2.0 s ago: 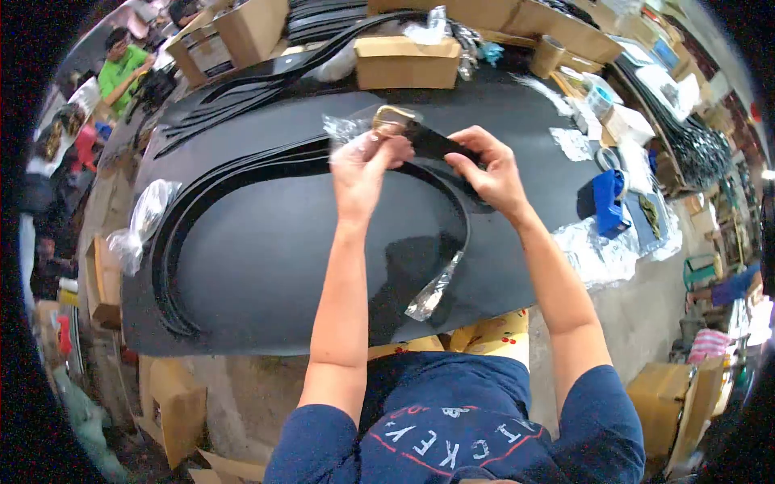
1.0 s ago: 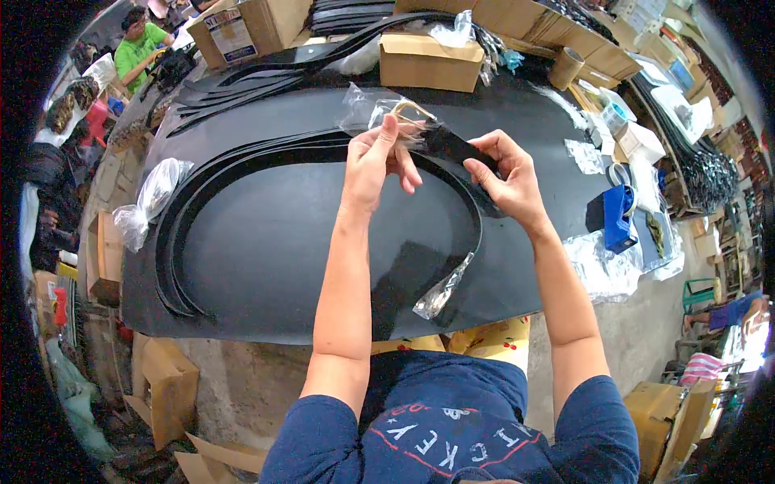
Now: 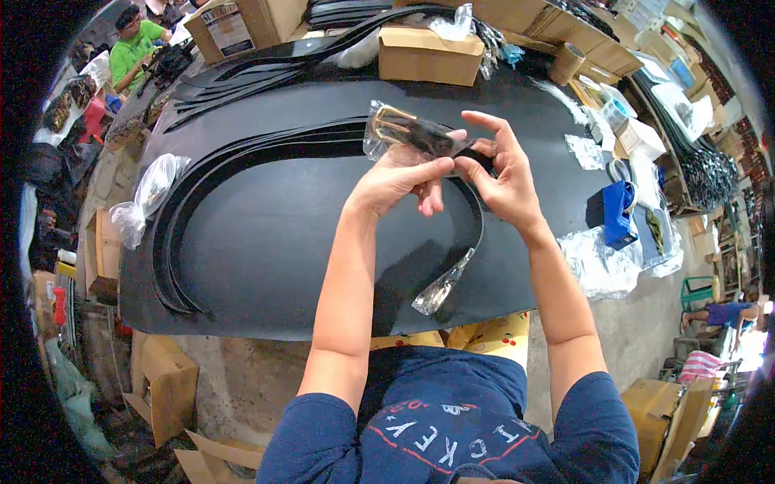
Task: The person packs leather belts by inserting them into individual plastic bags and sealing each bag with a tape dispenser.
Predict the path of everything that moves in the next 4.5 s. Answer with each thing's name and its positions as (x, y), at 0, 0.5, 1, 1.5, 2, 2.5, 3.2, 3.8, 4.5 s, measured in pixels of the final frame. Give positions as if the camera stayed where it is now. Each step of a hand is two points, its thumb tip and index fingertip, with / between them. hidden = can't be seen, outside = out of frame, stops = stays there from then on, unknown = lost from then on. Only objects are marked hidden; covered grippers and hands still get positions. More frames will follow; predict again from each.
black leather belt with gold buckle: (310, 142) (310, 142) (352, 136) (425, 159) (417, 154) (412, 152) (439, 154) (444, 149) (450, 149)
small clear plastic bag: (408, 136) (427, 119) (536, 141) (581, 260) (547, 274) (544, 266) (556, 267) (561, 260) (564, 252)
left hand: (450, 161)/(459, 144) (464, 152)/(463, 151) (514, 167)/(514, 150) (556, 243)/(570, 240) (538, 265)/(544, 262) (532, 250)/(537, 241) (542, 245)/(541, 241) (541, 235)/(544, 229) (544, 230)/(547, 225)
right hand: (457, 162)/(462, 121) (466, 159)/(465, 140) (521, 177)/(535, 166) (579, 268)/(584, 253) (548, 283)/(551, 281) (551, 272)/(556, 274) (584, 262)/(593, 257) (632, 225)/(629, 230) (636, 246)/(631, 242)

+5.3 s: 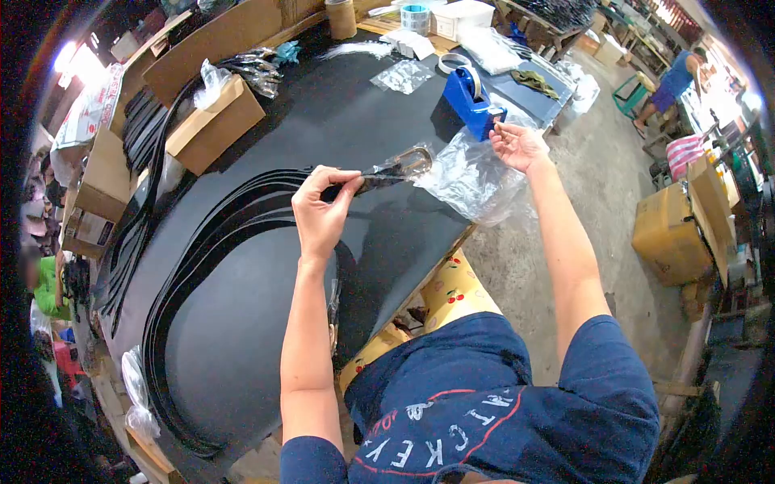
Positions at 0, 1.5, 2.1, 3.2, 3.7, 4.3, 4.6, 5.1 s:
black leather belt with gold buckle: (222, 226) (218, 231) (219, 231) (219, 232) (212, 239) (227, 238) (218, 243) (201, 243)
black leather belt with gold buckle: (225, 241) (225, 241) (225, 241) (225, 241) (225, 241) (225, 241) (223, 250) (208, 245)
small clear plastic bag: (400, 168) (390, 169) (391, 163) (397, 171) (403, 196) (406, 231) (393, 265) (367, 302)
strip of clear tape: (496, 119) (382, 166) (380, 176) (378, 183) (386, 193) hidden hidden hidden
left hand: (356, 181)/(355, 176) (372, 185)/(373, 159) (369, 179)/(371, 168) (364, 196)/(365, 182) (367, 205)/(365, 199) (328, 236)/(319, 229) (333, 303)/(329, 304) (312, 294)/(309, 287)
right hand: (499, 123)/(494, 126) (379, 170)/(395, 156) (385, 186)/(396, 170) (380, 192)/(375, 184) (398, 207)/(390, 202) (413, 229)/(405, 213) (399, 257)/(392, 232) (367, 282)/(358, 251)

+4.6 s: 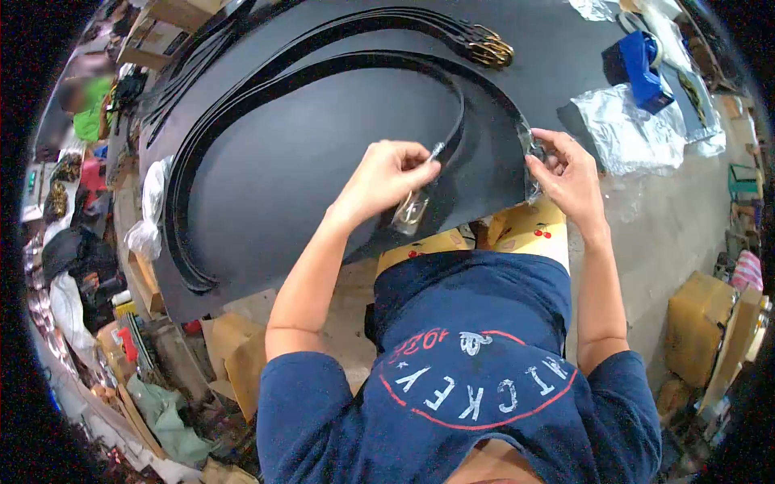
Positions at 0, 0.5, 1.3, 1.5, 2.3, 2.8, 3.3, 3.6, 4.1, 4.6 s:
black leather belt with gold buckle: (309, 69) (288, 64) (291, 64) (276, 80) stops
black leather belt with gold buckle: (315, 73) (296, 66) (299, 66) (286, 81) stops
black leather belt with gold buckle: hidden hidden hidden hidden hidden (263, 42) (251, 60) (242, 73) (224, 85) (186, 103)
small clear plastic bag: (532, 163) (491, 183) (357, 184) (322, 186) stops
small clear plastic bag: hidden hidden hidden hidden (593, 16) (542, 73) (325, 28) (296, 39) (306, 42) (301, 47)
left hand: (438, 169)/(428, 168) (417, 149)/(413, 140) (453, 84)/(457, 61) (457, 107)/(466, 75) (452, 134)/(457, 113) (532, 92)/(532, 102) (339, 44)/(350, 41) (301, 52)/(312, 46) (315, 53)/(326, 46) (307, 54)/(318, 50)
right hand: (533, 160)/(537, 131) (491, 166)/(497, 128) (417, 184)/(401, 167) (571, 32)/(568, 27) (597, 17)/(603, 24) (549, 38)/(547, 58) (478, 43)/(443, 37) (483, 50)/(457, 51) (450, 67)/(436, 63) (396, 76)/(394, 71)

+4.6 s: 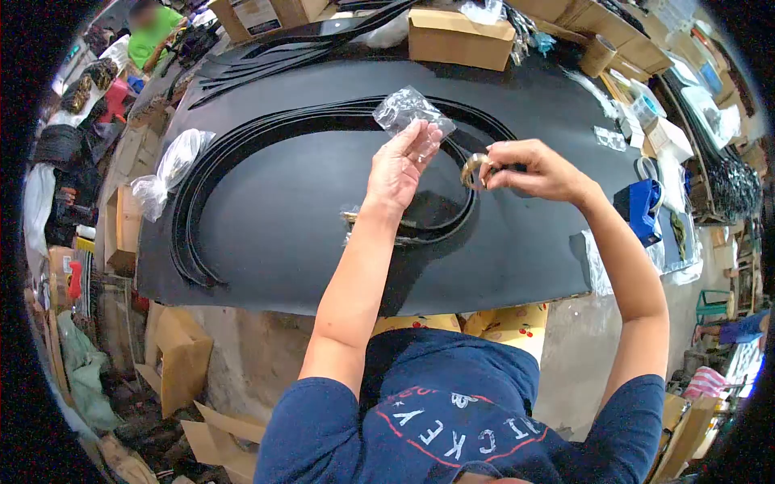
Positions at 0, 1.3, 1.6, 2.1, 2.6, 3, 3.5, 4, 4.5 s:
black leather belt with gold buckle: (331, 110) (364, 108) (350, 111) (349, 111) (349, 111) (357, 111) (436, 115) (485, 140) (475, 134)
small clear plastic bag: (412, 115) (424, 117) (421, 111) (414, 115) (441, 149) (461, 128) (571, 167) (583, 262) (575, 252)
left hand: (414, 124)/(423, 125) (455, 138)/(457, 126) (457, 143)/(451, 115) (457, 144)/(442, 100) (487, 186)/(482, 136) (500, 177)/(499, 154) (553, 187)/(564, 177) (558, 247)/(568, 245) (560, 243)/(569, 240)
right hand: (491, 185)/(487, 179) (500, 178)/(504, 147) (502, 171)/(514, 129) (506, 177)/(512, 131) (499, 176)/(502, 131) (505, 175)/(501, 153) (551, 189)/(555, 172) (579, 283)/(597, 258) (577, 263)/(579, 259)

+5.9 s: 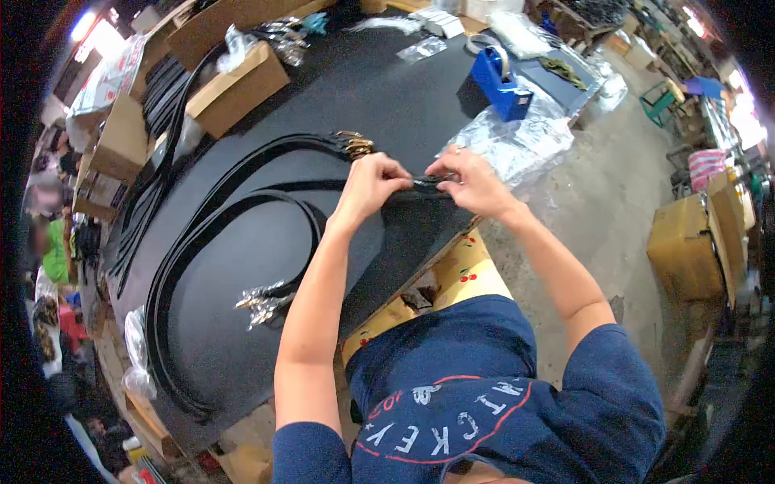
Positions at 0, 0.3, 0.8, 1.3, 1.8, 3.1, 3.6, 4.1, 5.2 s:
small clear plastic bag: (434, 183) (440, 174) (431, 169) (428, 161) (422, 151) (405, 183) stops
strip of clear tape: hidden hidden (514, 89) (524, 95) (524, 98) (403, 180) (398, 172) (401, 179) (404, 181)
left hand: (407, 184)/(404, 176) (409, 181)/(408, 168) (395, 180)/(393, 167) (391, 175)/(388, 161) (385, 170)/(381, 157) (398, 183)/(395, 178) (395, 185)/(389, 169) (397, 184)/(399, 175) (396, 183)/(399, 176)
right hand: (446, 181)/(436, 168) (526, 77)/(528, 76) (521, 84)/(522, 89) (536, 96)/(530, 96) (534, 102)/(529, 105) (402, 173)/(404, 151) (397, 170)/(408, 148) (398, 173)/(413, 163) (413, 183)/(419, 179)

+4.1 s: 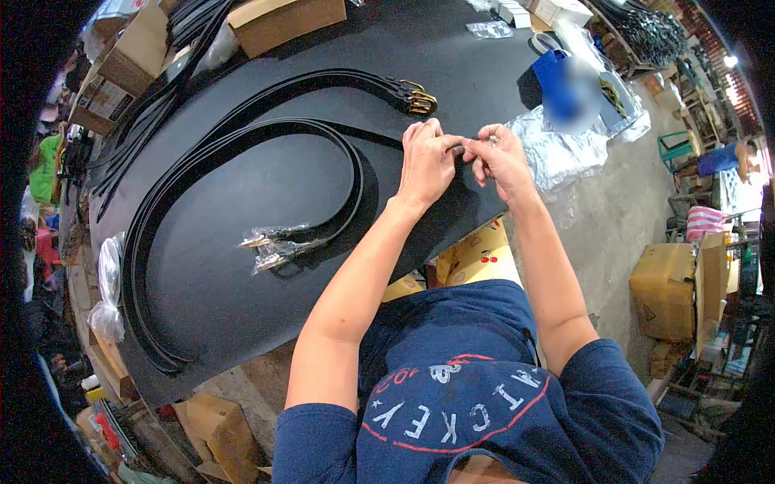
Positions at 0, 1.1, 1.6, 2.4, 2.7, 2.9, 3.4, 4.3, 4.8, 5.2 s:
black leather belt with gold buckle: (251, 123) (272, 116) (265, 121) (262, 121) (260, 121) (261, 121) (268, 115) (232, 122) (282, 107) (200, 153)
small clear plastic bag: (465, 146) (467, 148) (483, 141) (463, 149) (478, 153) (479, 153) (484, 148) (464, 159) (465, 190) (434, 218)
left hand: (455, 149)/(460, 140) (455, 147)/(458, 142) (451, 142)/(456, 135) (446, 162)/(450, 145) (451, 151)/(455, 139) (454, 149)/(458, 136) (457, 146)/(460, 139) (429, 146)/(438, 140) (398, 185)/(402, 132) (345, 198)/(331, 190)
right hand: (465, 138)/(477, 133) (471, 153)/(479, 151) (476, 163)/(473, 157) (465, 156)/(467, 147) (478, 159)/(479, 146) (489, 160)/(489, 148) (494, 165)/(499, 131) (490, 180)/(485, 160) (478, 208)/(488, 215) (449, 245)/(464, 251)

